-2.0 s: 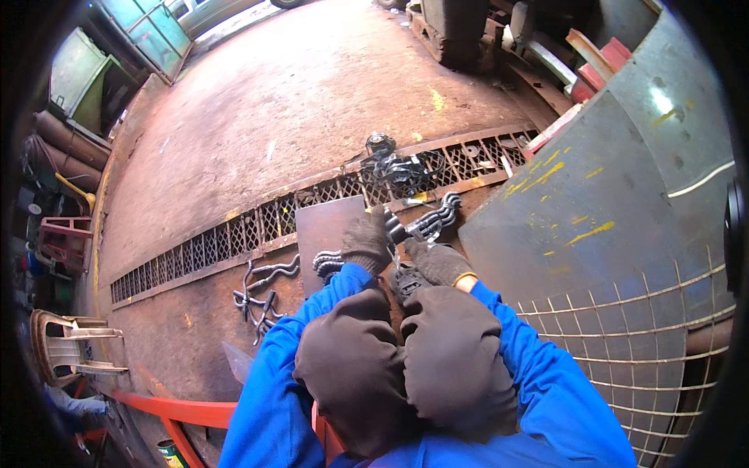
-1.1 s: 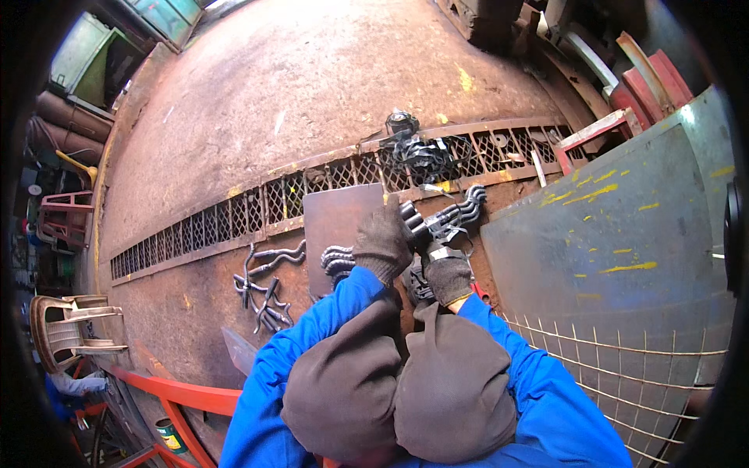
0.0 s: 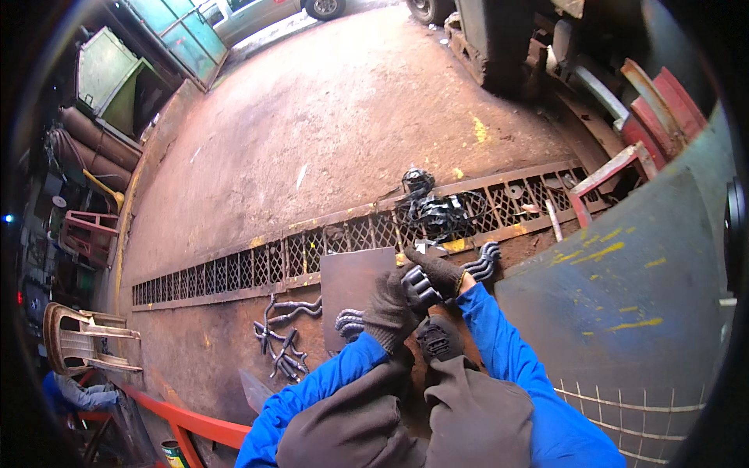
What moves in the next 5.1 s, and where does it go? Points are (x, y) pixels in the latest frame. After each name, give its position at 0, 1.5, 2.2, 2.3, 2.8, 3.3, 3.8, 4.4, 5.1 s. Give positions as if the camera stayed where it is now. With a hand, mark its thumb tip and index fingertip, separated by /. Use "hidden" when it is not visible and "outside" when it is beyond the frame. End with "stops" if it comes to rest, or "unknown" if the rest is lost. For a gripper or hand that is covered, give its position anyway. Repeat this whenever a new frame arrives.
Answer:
long black rubber strip: (424, 248) (423, 261) (416, 263) (415, 263) (424, 259) (445, 276) (464, 293) (445, 315) (464, 341)
left hand: (441, 301)/(432, 282) (412, 308)/(405, 286) (415, 308)/(403, 287) (414, 309)/(403, 288) (414, 314)/(403, 288) (419, 319)/(404, 284) (420, 315)/(406, 267) (429, 295)/(420, 260) (430, 286)/(415, 272)
right hand: (406, 254)/(418, 271) (412, 281)/(399, 276) (408, 272)/(406, 288) (406, 271)/(407, 286) (412, 264)/(416, 289) (419, 268)/(421, 284) (440, 303)/(434, 285) (431, 340)/(430, 334) (453, 377)/(458, 366)

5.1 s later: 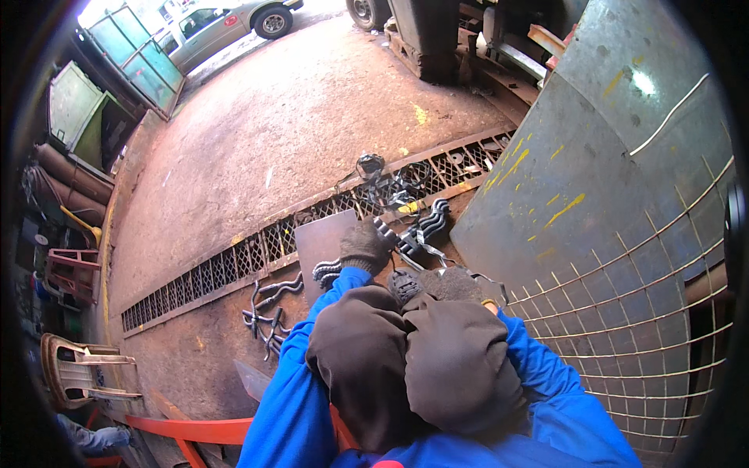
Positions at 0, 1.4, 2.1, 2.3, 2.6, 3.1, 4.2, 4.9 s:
bundle of bent metal tubes: (355, 256) (362, 255) (364, 256) (362, 254) (365, 253) (370, 252) (367, 259) (363, 256)
long black rubber strip: (424, 264) (421, 258) (438, 258) (435, 260) (467, 255) (448, 250) (369, 219) (420, 250)
left hand: (391, 238)/(376, 229) (392, 244)/(387, 222) (394, 235)/(386, 223) (387, 235)/(381, 220) (396, 239)/(392, 221) (398, 245)/(398, 215) (401, 258)/(369, 223) (400, 256)/(381, 220)
right hand: (421, 297)/(425, 290) (412, 289)/(414, 274) (426, 286)/(428, 280) (425, 293)/(426, 283) (428, 300)/(430, 285) (449, 274)/(445, 263) (367, 213)/(354, 209) (398, 257)/(396, 251)

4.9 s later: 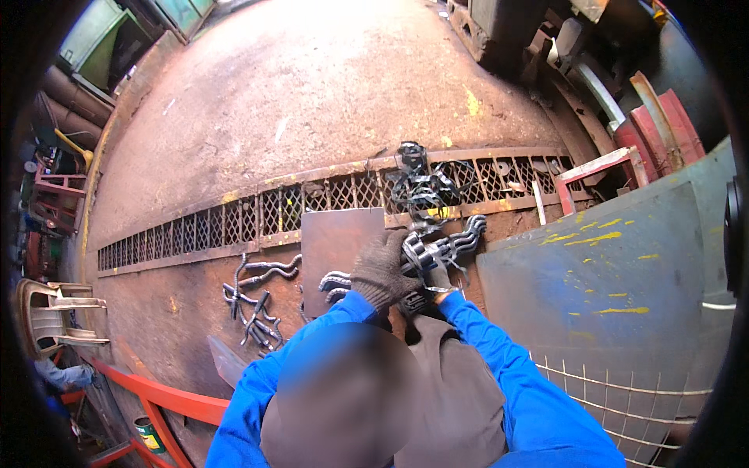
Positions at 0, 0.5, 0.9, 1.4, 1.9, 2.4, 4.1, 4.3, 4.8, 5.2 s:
long black rubber strip: (435, 263) (442, 275) (444, 264) (443, 265) (419, 229) (400, 224) (423, 276) (421, 272) (412, 235) (407, 228)
left hand: (419, 279)/(408, 231) (411, 269)/(400, 226) (411, 264)/(399, 222) (410, 255)/(399, 219) (416, 265)/(418, 256) (418, 265)/(408, 259) (406, 268)/(401, 221) (401, 269)/(399, 225) (397, 263)/(387, 232) (392, 272)/(387, 225)
right hand: (409, 265)/(407, 257) (421, 300)/(421, 291) (422, 309)/(421, 296) (423, 316)/(420, 298) (427, 267)/(424, 255) (375, 204)/(381, 202) (429, 283)/(417, 289) (425, 275)/(420, 285) (407, 271)/(416, 239) (390, 268)/(409, 238)

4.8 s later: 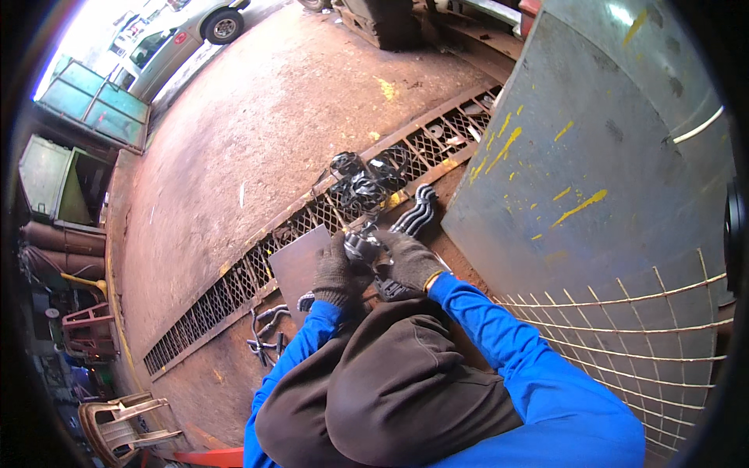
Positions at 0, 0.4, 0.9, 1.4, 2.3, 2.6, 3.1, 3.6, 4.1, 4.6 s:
bundle of bent metal tubes: (339, 269) (340, 268) (344, 269) (338, 273) (342, 267) (347, 265) (344, 267) (336, 270) (322, 276) (331, 280)
long black rubber strip: (372, 232) (364, 228) (367, 230) (394, 265) (407, 264) (415, 259) (412, 267) (372, 264) (401, 266) (278, 295)
left hand: (368, 263)/(347, 239) (365, 273)/(341, 234) (366, 277)/(342, 234) (372, 272)/(343, 233) (376, 262)/(345, 228) (377, 258)/(352, 229) (374, 264)/(348, 233) (359, 254)/(347, 224) (337, 244)/(311, 229) (355, 258)/(337, 233)
right hand: (381, 266)/(378, 234) (366, 269)/(367, 237) (363, 265)/(367, 241) (413, 279)/(406, 271) (421, 279)/(427, 272) (419, 285)/(428, 273) (464, 304)/(468, 293) (404, 289)/(394, 273) (454, 288)/(445, 284) (298, 311)/(295, 301)

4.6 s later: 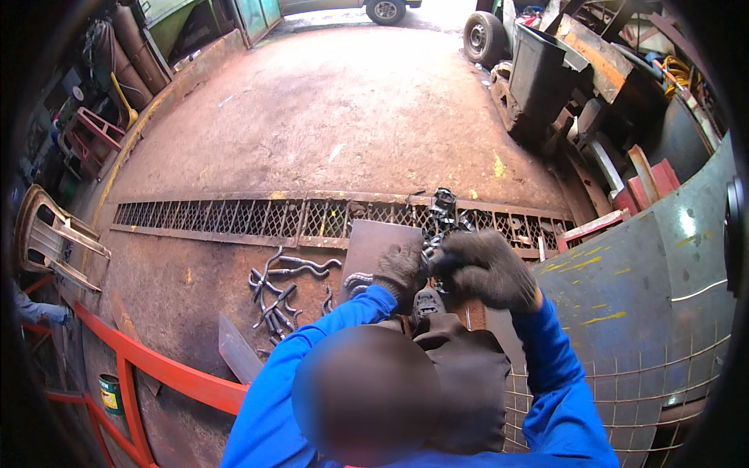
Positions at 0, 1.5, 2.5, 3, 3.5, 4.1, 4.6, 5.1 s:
bundle of bent metal tubes: (389, 274) (402, 283) (406, 253) (390, 253) (388, 253) (387, 261) stops
long black rubber strip: (438, 255) (446, 265) (444, 269) (456, 274) (464, 259) (459, 247) (456, 251) (459, 254)
red-handled scissors: (472, 335) (472, 335) (472, 335) (472, 335) (472, 335) (472, 347) (478, 310) (459, 293)
left hand: (421, 270)/(422, 242) (429, 293)/(440, 261) (421, 259)/(414, 225) (428, 271)/(439, 262) (433, 260)/(441, 252) (436, 265)/(444, 257) stops
right hand: (454, 276)/(443, 268) (426, 268)/(422, 263) (453, 284)/(448, 284) (463, 294)/(463, 283) (469, 346)/(474, 346) (476, 373)/(481, 371) (465, 332)/(476, 319) (449, 317)/(461, 291)

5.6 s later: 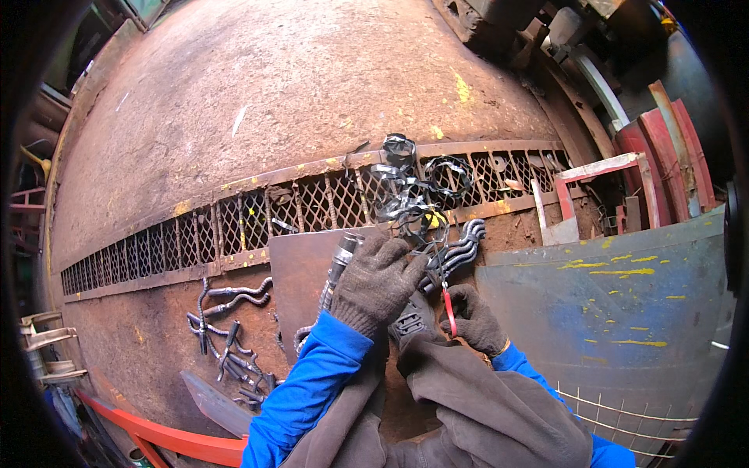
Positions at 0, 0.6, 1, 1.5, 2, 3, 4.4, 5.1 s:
bundle of bent metal tubes: (330, 288) (332, 287) (332, 288) (332, 286) (332, 286) (335, 282) (319, 299) (328, 294)
long black rubber strip: (431, 243) (426, 245) (420, 241) (415, 239) (421, 240) (417, 224) stops
red-handled scissors: (447, 300) (449, 294) (448, 295) (447, 293) (447, 294) (474, 261) (454, 291) (454, 291)
left hand: (410, 277)/(423, 258) (411, 281)/(432, 266) (410, 281)/(430, 267) (411, 284)/(429, 273) (411, 283)/(412, 273) (415, 281)/(416, 272) (313, 230)/(315, 211) (342, 223)/(333, 210)
right hand: (439, 327)/(443, 298) (451, 331)/(444, 296) (450, 331)/(446, 301) (448, 329)/(443, 296) (449, 323)/(438, 292) (455, 290)/(458, 273) (341, 242)/(336, 233) (353, 248)/(343, 235)

